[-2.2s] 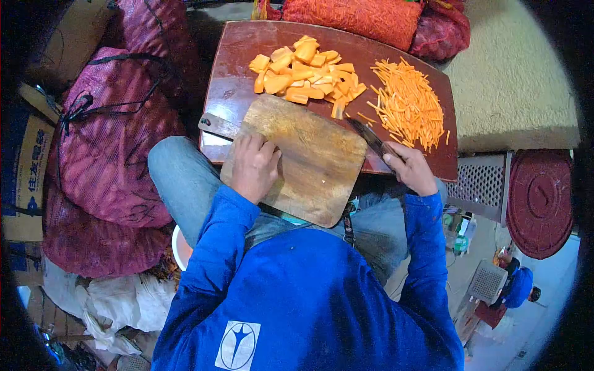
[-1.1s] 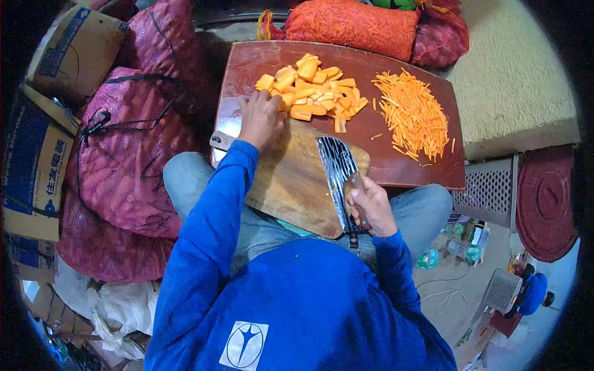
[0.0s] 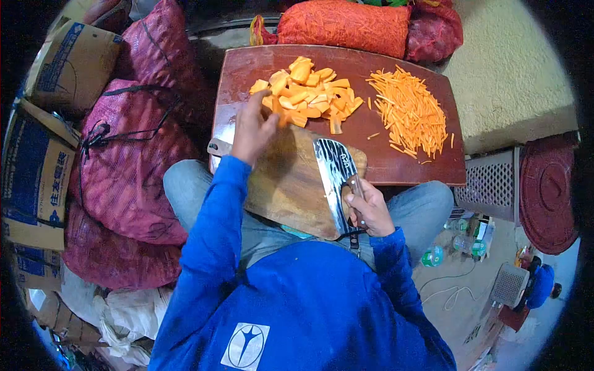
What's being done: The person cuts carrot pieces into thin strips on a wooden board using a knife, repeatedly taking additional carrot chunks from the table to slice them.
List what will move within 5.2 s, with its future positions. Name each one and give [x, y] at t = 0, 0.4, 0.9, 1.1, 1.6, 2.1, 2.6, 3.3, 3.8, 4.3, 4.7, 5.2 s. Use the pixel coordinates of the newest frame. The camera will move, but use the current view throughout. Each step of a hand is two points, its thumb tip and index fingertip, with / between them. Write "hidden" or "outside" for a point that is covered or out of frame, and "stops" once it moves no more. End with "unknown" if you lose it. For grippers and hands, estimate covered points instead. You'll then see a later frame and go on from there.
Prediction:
kitchen knife with patterned blade: [340, 180] [325, 177] [324, 196] [310, 177] [318, 188] [302, 167] [295, 167] [303, 174] [299, 172] stops
flat orange carrot slab: [272, 105] [307, 173] [305, 172] [303, 173] [304, 175] [303, 176] [296, 167] [302, 177] [300, 176] [299, 178] [299, 169] [299, 169]
left hand: [277, 119]/[273, 100] [302, 185]/[302, 170] [301, 190]/[303, 176] [299, 193]/[304, 177] [296, 195]/[301, 181] [294, 196]/[302, 181] [294, 193]/[301, 180] [293, 193]/[299, 179] [293, 194]/[297, 182] stops
right hand: [348, 194]/[345, 180] [335, 202]/[334, 180] [331, 222]/[332, 199] [323, 202]/[322, 187] [332, 216]/[332, 199] [313, 191]/[313, 178] [308, 195]/[311, 182] [316, 200]/[314, 182] [311, 198]/[311, 180] stops

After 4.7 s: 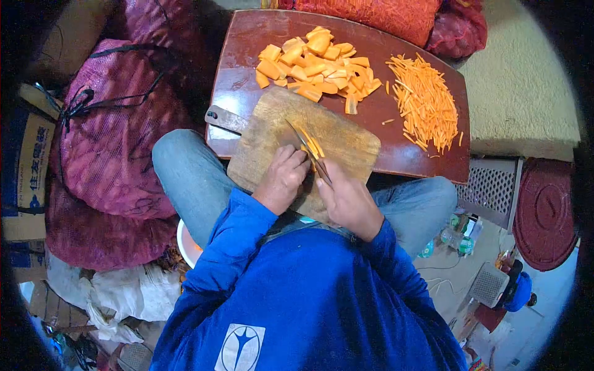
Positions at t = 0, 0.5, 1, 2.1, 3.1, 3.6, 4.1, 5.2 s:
kitchen knife with patterned blade: [310, 155] [309, 154] [313, 156] [317, 167] [417, 129] [365, 155] [364, 154] [350, 166]
thick orange carrot slab: [318, 44] [318, 44] [318, 44] [318, 44] [318, 44] [318, 44] hidden [311, 138]
left hand: [303, 176]/[309, 162] [302, 176]/[307, 165] [299, 179]/[305, 163] [288, 148]/[286, 144] [296, 157]/[296, 151] [312, 97]/[310, 87] [321, 54]/[317, 37] [311, 155]/[304, 140]
right hand: [322, 184]/[325, 164] [323, 184]/[325, 166] [325, 185]/[327, 168] [331, 196]/[328, 179] [417, 145]/[416, 135] [372, 177]/[372, 161] [367, 182]/[369, 168] [354, 194]/[354, 178]

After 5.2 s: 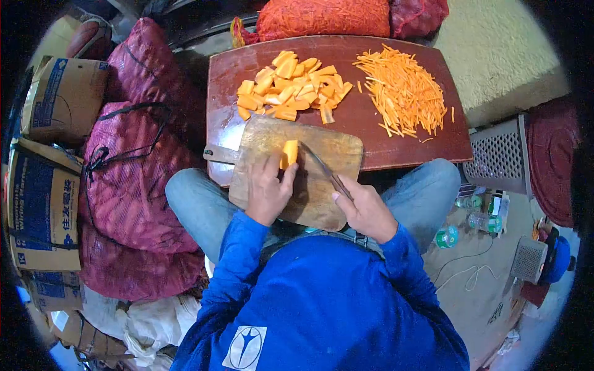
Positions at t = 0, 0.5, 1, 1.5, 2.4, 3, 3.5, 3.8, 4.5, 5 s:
kitchen knife with patterned blade: [327, 170] [314, 161] [318, 181] [293, 155] [307, 167] [306, 170] [290, 160] [304, 178] [288, 163] [291, 170]
left hand: [293, 169]/[284, 157] [290, 171]/[284, 155] [300, 180]/[298, 166] [296, 182]/[297, 163] [291, 184]/[295, 165] [290, 186]/[295, 168] [291, 185]/[294, 171] [293, 184]/[295, 170] [291, 186]/[293, 174] [291, 186]/[292, 174]
right hand: [335, 195]/[334, 180] [324, 183]/[322, 173] [329, 207]/[330, 185] [305, 176]/[304, 160] [320, 192]/[317, 176] [317, 194]/[317, 179] [301, 184]/[300, 167] [313, 196]/[312, 180] [301, 186]/[300, 168] [302, 191]/[303, 173]

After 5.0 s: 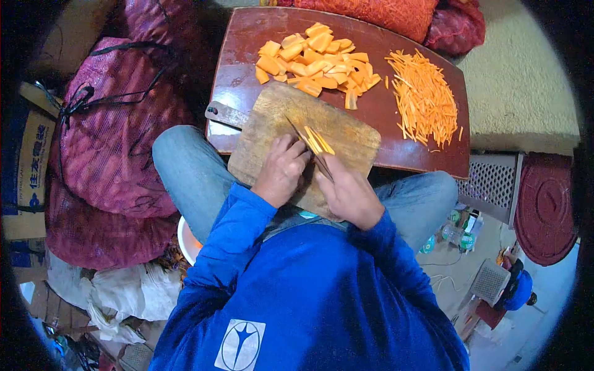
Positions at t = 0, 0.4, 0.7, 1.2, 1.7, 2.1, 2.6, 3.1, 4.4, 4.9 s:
kitchen knife with patterned blade: [311, 150] [318, 160] [315, 154] [317, 154] [319, 150] [318, 161] [324, 155] [315, 161] [348, 151] [353, 150]
thick orange carrot slab: [316, 143] [317, 144] [318, 142] [316, 143] [316, 147] [319, 146] [318, 149] [317, 146] [318, 148] [343, 121]
left hand: [304, 167]/[308, 155] [302, 168]/[308, 152] [299, 168]/[304, 153] [300, 168]/[303, 158] [299, 168]/[302, 160] [303, 169]/[304, 160] [300, 170]/[304, 158] [301, 168]/[303, 159] [300, 162]/[302, 158] [292, 156]/[293, 153]
right hand: [319, 175]/[323, 156] [327, 185]/[327, 168] [325, 181]/[323, 162] [321, 180]/[325, 164] [329, 181]/[328, 160] [328, 182]/[330, 166] [333, 185]/[332, 169] [322, 184]/[325, 166] [350, 173]/[348, 176] [362, 172]/[364, 162]

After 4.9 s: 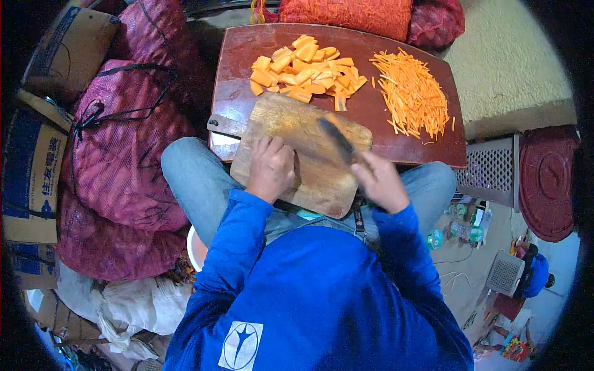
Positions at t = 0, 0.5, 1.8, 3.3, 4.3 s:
kitchen knife with patterned blade: [343, 147] [388, 124] [355, 133] [359, 126] [331, 152]
narrow pale carrot slice: [340, 103] [340, 103] [343, 115] hidden [340, 107]
left hand: [288, 158]/[288, 155] [289, 155]/[291, 151] [346, 120]/[352, 92] [323, 78]/[320, 62] [294, 158]/[309, 141]
right hand: [354, 166]/[356, 158] [395, 134]/[394, 136] [355, 152]/[359, 140] [368, 153]/[369, 143] [345, 173]/[340, 155]

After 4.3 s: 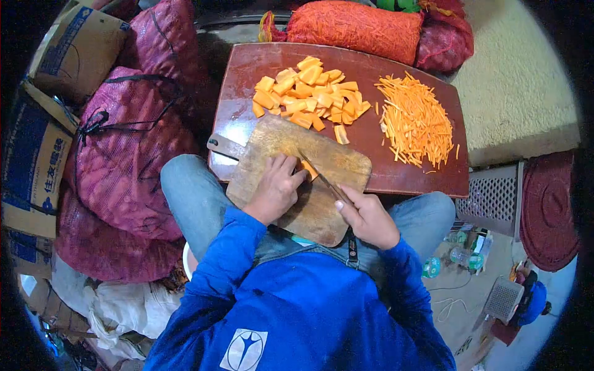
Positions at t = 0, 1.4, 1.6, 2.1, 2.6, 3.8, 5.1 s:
kitchen knife with patterned blade: [326, 182] [320, 186] [309, 175] [303, 172] [300, 170] [401, 143] [359, 178]
left hand: [290, 184]/[306, 169] [295, 186]/[300, 174] [296, 186]/[302, 173] [293, 190]/[298, 175] [293, 192]/[294, 176] [282, 175]/[283, 172] [312, 81]/[304, 67]
right hand: [338, 205]/[335, 185] [329, 210]/[328, 192] [320, 199]/[319, 182] [316, 198]/[315, 182] [314, 196]/[313, 179] [405, 161]/[400, 154] [369, 207]/[368, 189]

